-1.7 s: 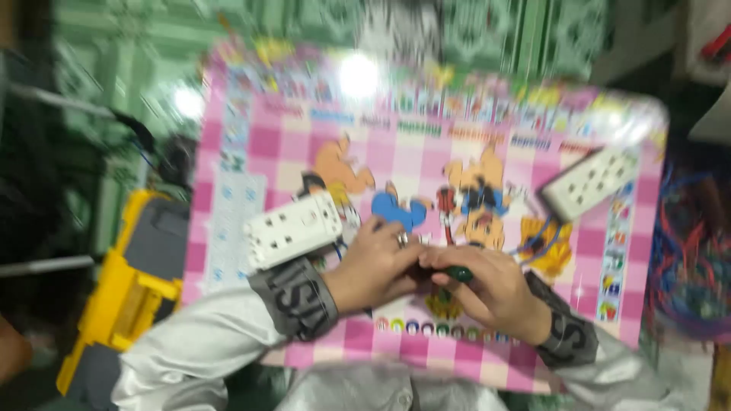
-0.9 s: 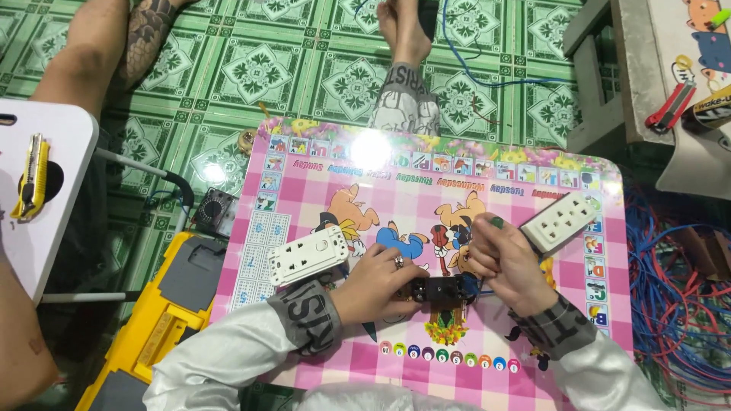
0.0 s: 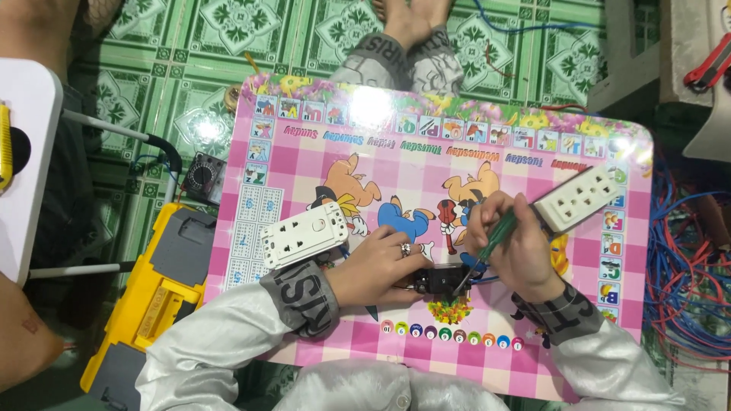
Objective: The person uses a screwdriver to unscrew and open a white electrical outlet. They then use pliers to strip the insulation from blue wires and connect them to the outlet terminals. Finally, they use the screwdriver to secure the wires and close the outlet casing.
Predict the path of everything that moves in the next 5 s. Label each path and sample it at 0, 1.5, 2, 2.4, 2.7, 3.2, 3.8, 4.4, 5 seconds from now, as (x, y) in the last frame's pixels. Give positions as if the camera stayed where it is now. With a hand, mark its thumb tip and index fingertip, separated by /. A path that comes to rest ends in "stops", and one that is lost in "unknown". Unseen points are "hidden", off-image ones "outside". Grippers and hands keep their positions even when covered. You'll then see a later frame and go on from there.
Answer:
green-handled screwdriver: (489, 248) (484, 200) (489, 217) (482, 210) (494, 224) (477, 221) (481, 246) (450, 266) (452, 269)
black circuit breaker: (440, 281) (441, 244) (442, 244) (435, 256) (435, 260) (431, 265) (436, 262) (430, 273) (429, 271)
left hand: (423, 293)/(427, 268) (421, 254)/(423, 231) (420, 255)/(426, 228) (416, 270)/(421, 241) (415, 274)/(422, 242) (415, 275)/(418, 252) (413, 275)/(415, 251) (410, 283)/(416, 258) (412, 282)/(415, 255)
right hand: (522, 192)/(487, 217) (500, 174)/(488, 196) (509, 199)/(503, 203) (510, 185)/(491, 189) (529, 194)/(505, 205) (507, 203)/(494, 213) (500, 245)/(502, 232) (441, 265)/(446, 260) (442, 267)/(453, 263)

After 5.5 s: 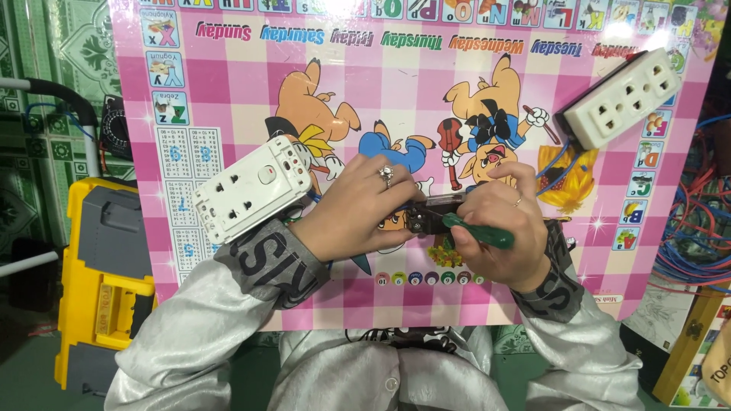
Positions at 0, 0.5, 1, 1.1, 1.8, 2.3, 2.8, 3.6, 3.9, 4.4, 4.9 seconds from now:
green-handled screwdriver: (466, 226) (463, 228) (455, 238) (451, 238) (479, 229) (460, 236) (464, 243) (457, 244) (463, 236) (457, 240) (454, 240)
right hand: (453, 225)/(469, 219) (455, 226)/(467, 224) (436, 244)/(449, 233) (430, 242)/(445, 231) (480, 233)/(482, 222) (459, 249)/(456, 232) (461, 252)/(462, 240) (454, 253)/(454, 241) (459, 248)/(460, 231) (449, 250)/(454, 233) (441, 251)/(450, 235)

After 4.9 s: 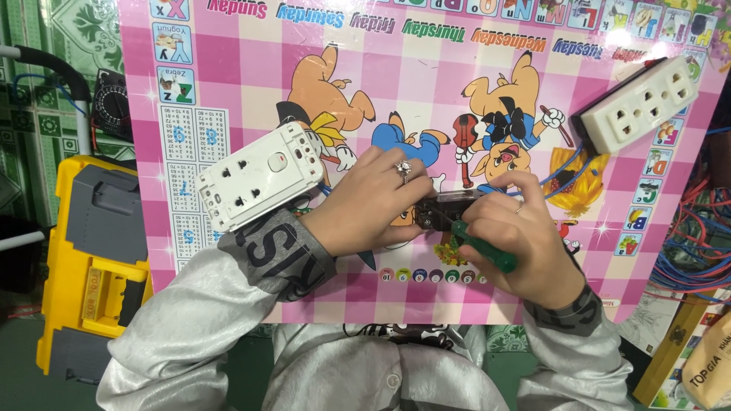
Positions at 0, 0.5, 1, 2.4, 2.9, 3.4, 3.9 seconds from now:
green-handled screwdriver: (468, 239) (461, 234) (513, 237) (472, 237) (485, 233) (472, 240) (460, 243)
right hand: (454, 250)/(464, 233) (440, 240)/(453, 223) (522, 244)/(515, 228) (488, 268)/(486, 243) (482, 247)/(501, 248) (472, 254)/(487, 255) (451, 252)/(479, 264)

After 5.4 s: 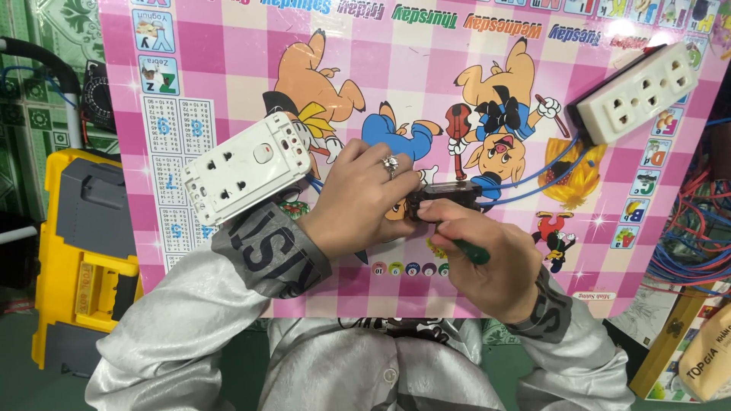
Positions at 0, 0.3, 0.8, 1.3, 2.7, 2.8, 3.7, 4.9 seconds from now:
green-handled screwdriver: (459, 242) (546, 234) (504, 210) (481, 229) (560, 251) (578, 220) (491, 175) (506, 166)
black circuit breaker: (443, 201) (444, 204) (442, 204) (440, 201) (449, 201) (450, 204) (447, 203) (464, 170)
white outlet with switch: (246, 168) (246, 168) (246, 168) (246, 168) (246, 168) (246, 168) (246, 168) (262, 173)
short blue connecting wires: hidden hidden hidden hidden hidden hidden (355, 202) (400, 165)
left hand: (417, 219)/(416, 185) (409, 219)/(405, 184) (411, 216)/(405, 184) (411, 212)/(422, 178) (424, 240)/(420, 175) (419, 216)/(422, 173) (255, 273)/(281, 268) (409, 203)/(403, 208)
right hand: (436, 234)/(440, 234) (582, 250)/(571, 237) (518, 220)/(508, 202) (472, 235)/(468, 223) (596, 277)/(562, 256) (593, 215)/(583, 214) (467, 169)/(476, 174) (461, 192)/(487, 158)

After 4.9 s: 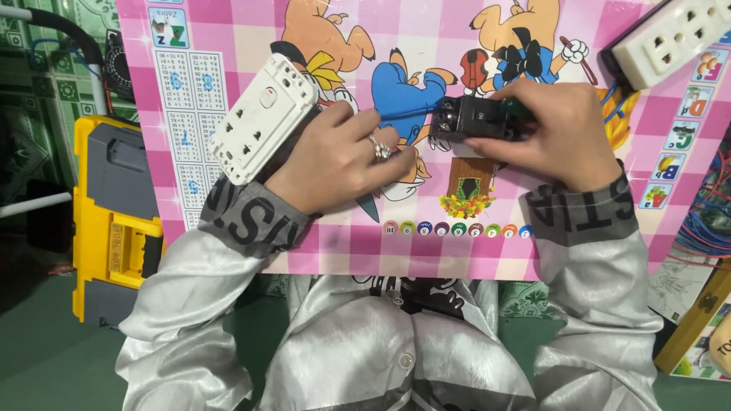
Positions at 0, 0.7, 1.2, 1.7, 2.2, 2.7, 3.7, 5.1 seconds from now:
black circuit breaker: (474, 118) (477, 115) (476, 114) (476, 112) (475, 118) (481, 117) (499, 96) (476, 98)
white outlet with switch: (263, 118) (267, 109) (266, 109) (264, 107) (264, 112) (261, 114) (254, 104) (254, 104)
short blue connecting wires: (405, 112) (429, 113) hidden hidden hidden hidden hidden hidden
left hand: (412, 146)/(405, 152) (428, 123)/(417, 119) (427, 118)/(420, 117) (427, 120)/(420, 115) (430, 135)/(422, 130) (432, 143)/(429, 132) (430, 122)/(436, 112) (403, 120)/(430, 84)
right hand: (471, 141)/(500, 104) (483, 137)/(496, 99) (481, 136)/(495, 99) (482, 137)/(493, 95) (473, 147)/(483, 95) (476, 133)/(486, 86) (497, 111)/(512, 74) (472, 115)/(494, 78)

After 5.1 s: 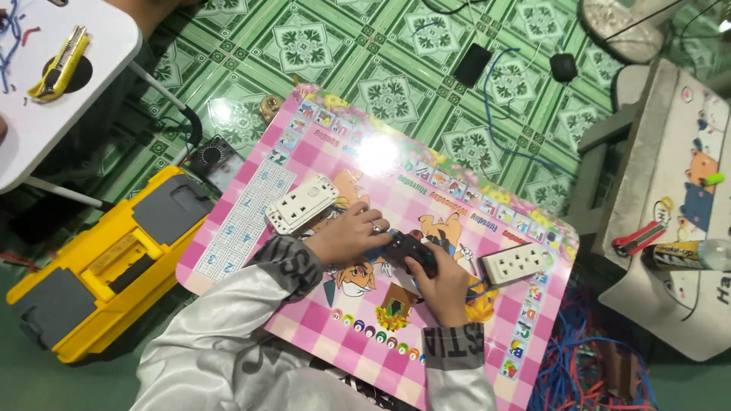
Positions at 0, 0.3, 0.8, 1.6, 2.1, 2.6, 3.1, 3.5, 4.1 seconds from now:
green-handled screwdriver: hidden hidden hidden hidden (442, 229) (449, 237) (455, 246) (441, 238) (449, 248)
black circuit breaker: (411, 252) (413, 250) (432, 217) (441, 214) (422, 220) (417, 216) (424, 223) (421, 222) (425, 230)
white outlet with switch: (302, 204) (301, 199) (322, 170) (336, 145) (336, 145) (334, 150) (331, 162) (334, 156) (333, 155)
short blue connecting wires: hidden hidden hidden (394, 136) (394, 136) (378, 181) (402, 203) (398, 193) (389, 191)
left hand: (370, 254)/(390, 237) (378, 248)/(392, 236) (408, 207)/(410, 203) (383, 151)/(412, 130) (319, 193)/(325, 181) (345, 211)/(360, 197) (380, 217)/(384, 211) (396, 213)/(391, 209) (386, 191)/(391, 199)
right hand: (407, 259)/(422, 247) (407, 255)/(423, 245) (430, 216)/(438, 213) (447, 220)/(454, 213) (422, 234)/(440, 214) (520, 295)/(523, 297) (425, 258)/(449, 230) (418, 242)/(437, 213) (427, 248)/(437, 229)

